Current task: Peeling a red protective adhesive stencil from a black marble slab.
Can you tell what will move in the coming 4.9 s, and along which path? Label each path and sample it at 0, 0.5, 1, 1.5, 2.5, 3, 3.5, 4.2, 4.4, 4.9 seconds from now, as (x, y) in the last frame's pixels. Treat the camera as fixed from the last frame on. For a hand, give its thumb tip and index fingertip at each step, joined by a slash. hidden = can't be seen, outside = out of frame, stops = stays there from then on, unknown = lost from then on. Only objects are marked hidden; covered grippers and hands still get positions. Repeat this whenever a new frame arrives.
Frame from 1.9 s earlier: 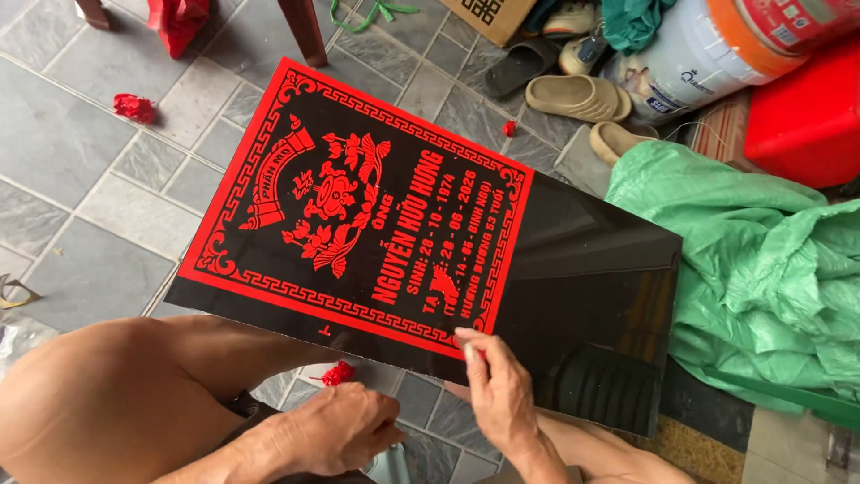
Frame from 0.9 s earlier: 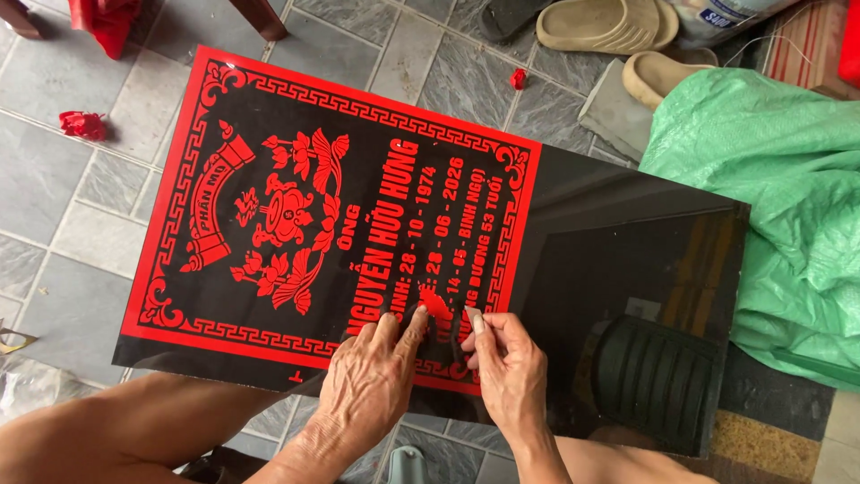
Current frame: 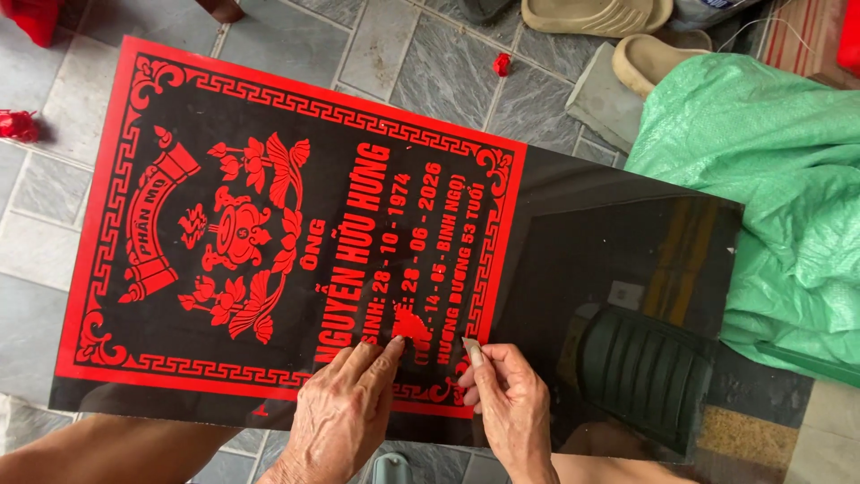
small metal razor blade: (470, 346) (443, 329) (479, 313) (473, 312) (471, 313) (490, 309) (481, 282) (482, 283) (449, 334) (419, 408)
crumpled red vinyl stencil scrap: hidden hidden (416, 397) (421, 383) (432, 357) (394, 329) (396, 341) (399, 359) (400, 364) (367, 413)
left hand: (389, 379)/(399, 339) (399, 373)/(405, 331) (437, 386)/(430, 344) (449, 355)/(450, 318) (452, 354)/(458, 305) (426, 314)/(419, 312) (447, 323)/(454, 283) (457, 323)/(465, 275) (436, 359)/(431, 331) (407, 406)/(397, 407)
right hand: (475, 355)/(468, 358) (451, 338)/(458, 337) (485, 315)/(473, 321) (476, 314)/(470, 325) (479, 319)/(464, 327) (494, 316)/(481, 319) (485, 281)/(476, 292) (485, 290)/(472, 297) (459, 337)/(449, 349) (427, 410)/(421, 416)

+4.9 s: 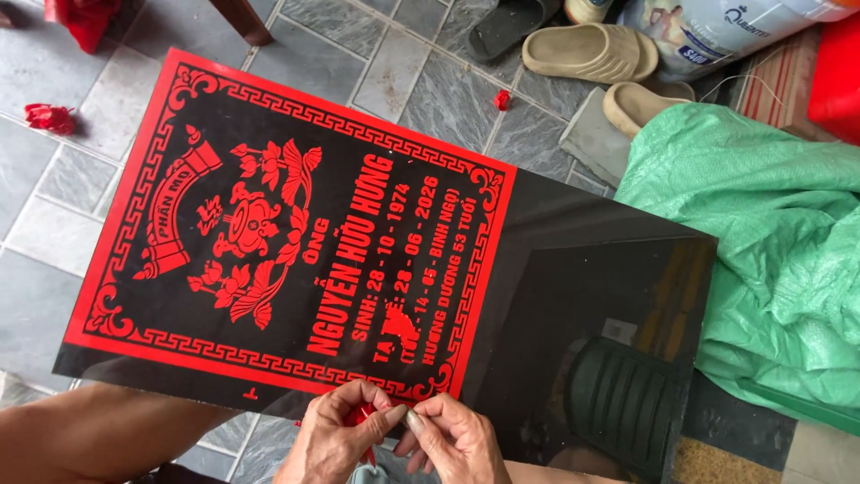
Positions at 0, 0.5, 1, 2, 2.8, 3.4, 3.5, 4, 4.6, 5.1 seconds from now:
small metal razor blade: (408, 414) (414, 407) (411, 439) (431, 414) (452, 393) (492, 391) (481, 395) (438, 469) outside (436, 446)
crumpled red vinyl stencil scrap: (357, 417) (356, 434) (354, 448) (349, 445) (359, 479) outside outside outside outside (403, 466)
left hand: (396, 412)/(386, 414) (389, 435)/(400, 405) (385, 428)/(382, 442) (380, 438)/(376, 449) (384, 452)/(385, 460) (327, 424)/(382, 438) (323, 429)/(387, 438) (320, 435)/(393, 437) (349, 448)/(402, 448) (364, 454)/(403, 453)
right hand: (416, 416)/(409, 423) (422, 412)/(412, 418) (418, 441)/(409, 448) (441, 418)/(430, 419) (457, 400)/(450, 396) (494, 400)/(490, 394) (484, 407)/(483, 397) outside/(459, 465) outside (433, 454)/(429, 450)

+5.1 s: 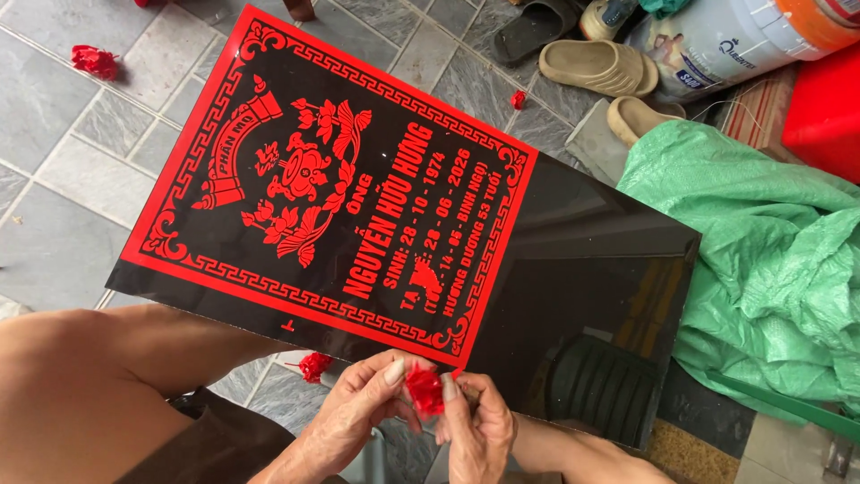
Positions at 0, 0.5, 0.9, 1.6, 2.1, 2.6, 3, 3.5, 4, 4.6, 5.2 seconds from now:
crumpled red vinyl stencil scrap: (425, 390) (430, 365) (428, 368) (434, 363) (437, 362) (439, 358) (439, 364) (445, 371) (455, 377) (458, 379) (456, 385)
left hand: (398, 366)/(429, 374) (434, 388)/(428, 322) (429, 388)/(431, 335) (438, 386)/(441, 326) (437, 387)/(440, 326) (431, 374)/(436, 321) (434, 372)/(440, 328) (415, 385)/(426, 344) (421, 381)/(433, 352) (429, 383)/(442, 360) (415, 375)/(440, 354)
right hand: (448, 387)/(445, 384) (452, 370)/(450, 369) (452, 366)/(449, 368) (461, 369)/(470, 344) (453, 383)/(459, 361) (448, 384)/(455, 370) (450, 380)/(468, 353) (526, 355)/(516, 352) (539, 365)/(530, 356) (522, 356)/(527, 341) (553, 375)/(564, 381)

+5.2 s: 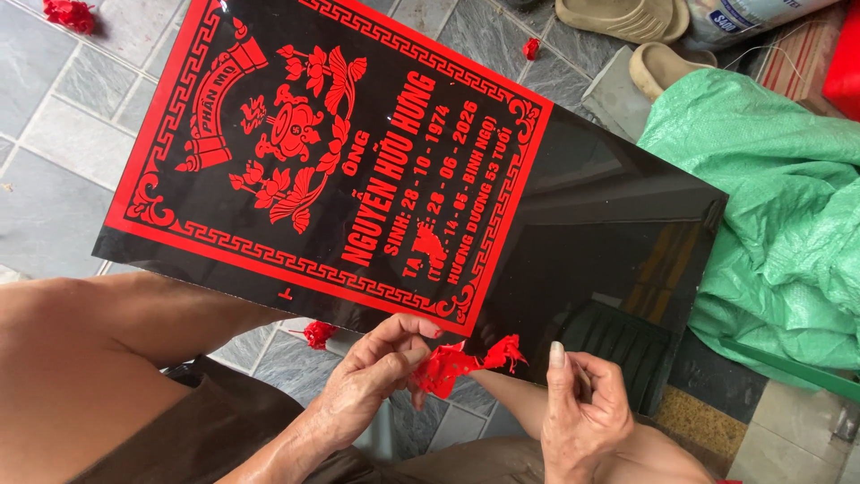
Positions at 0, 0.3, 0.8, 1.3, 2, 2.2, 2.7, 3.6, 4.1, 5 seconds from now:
small metal razor blade: hidden (492, 423) hidden hidden (476, 396) (468, 405) hidden hidden hidden hidden
crumpled red vinyl stencil scrap: (453, 366) (446, 371) (433, 382) (469, 348) (450, 360) (440, 376) (440, 410) (470, 326) (472, 325) (459, 299)
left hand: (410, 356)/(436, 335) (403, 333)/(436, 333) (395, 328)/(441, 334) (453, 395)/(427, 373) (441, 374)/(429, 392) (421, 387)/(405, 393) (373, 407)/(371, 405) (412, 328)/(453, 287) (418, 331)/(455, 289) (426, 338)/(459, 278)
right hand: (555, 353)/(566, 359) (479, 397)/(486, 369) (454, 391)/(458, 366) (476, 373)/(484, 366) (468, 387)/(468, 369) (464, 398)/(463, 389) (470, 417)/(472, 423) (499, 319)/(497, 324) (504, 312)/(500, 323) (482, 311)/(489, 329)

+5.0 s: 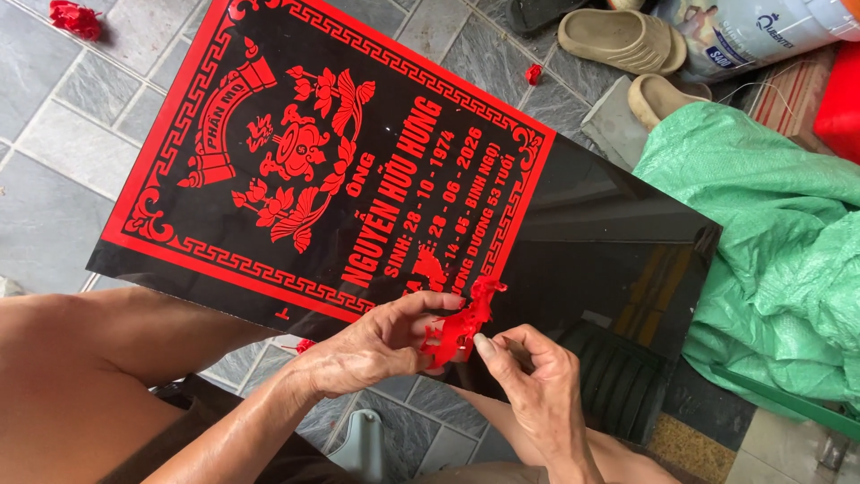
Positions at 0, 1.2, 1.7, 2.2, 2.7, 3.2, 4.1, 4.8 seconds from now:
crumpled red vinyl stencil scrap: (460, 327) (460, 341) (459, 340) (459, 334) (452, 327) (454, 330) (452, 331) (467, 371)
left hand: (426, 367)/(461, 305) (449, 334)/(447, 340) (436, 324)/(440, 331) (429, 314)/(434, 317) (422, 307)/(429, 309) (419, 302)/(422, 302) (421, 302)/(433, 293) (457, 364)/(473, 340)
right hand: (483, 340)/(489, 358) (483, 360)/(481, 363) (496, 351)/(493, 355) (510, 343)/(498, 328) (483, 353)/(479, 349) (488, 355)/(485, 358) (484, 362)/(478, 367) (504, 344)/(495, 326)

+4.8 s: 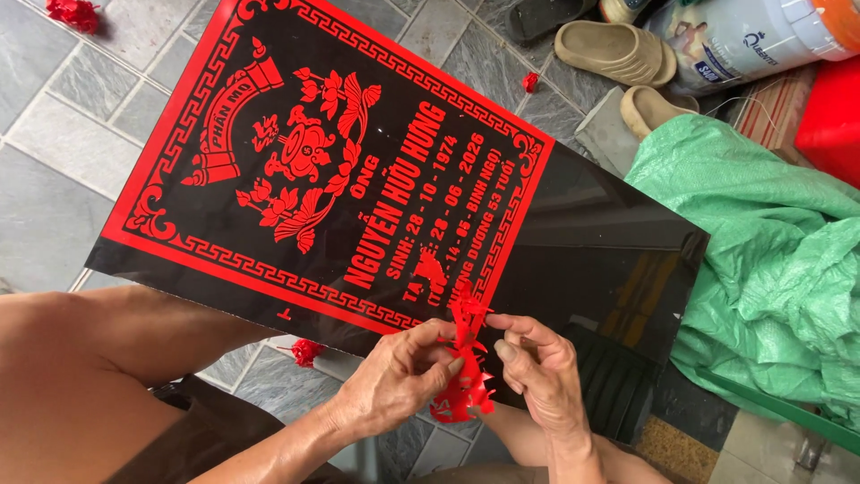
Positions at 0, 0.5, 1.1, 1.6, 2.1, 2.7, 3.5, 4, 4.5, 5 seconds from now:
crumpled red vinyl stencil scrap: (464, 371) (463, 371) (458, 389) (454, 389) (453, 391) (462, 380) (464, 377) (463, 369) stops
left hand: (455, 364)/(470, 340) (449, 367)/(463, 312) (443, 377)/(469, 321) (446, 377)/(470, 352) (444, 375)/(472, 337) (449, 355)/(467, 354) (440, 344)/(463, 347) (429, 326)/(459, 331) (422, 313)/(462, 332) (429, 311)/(466, 334)
right hand: (501, 345)/(492, 327) (474, 350)/(468, 331) (486, 350)/(477, 345) (488, 339)/(484, 345) (487, 338)/(484, 346) (501, 335)/(496, 342) (510, 328)/(505, 332) (519, 327)/(511, 328) stops

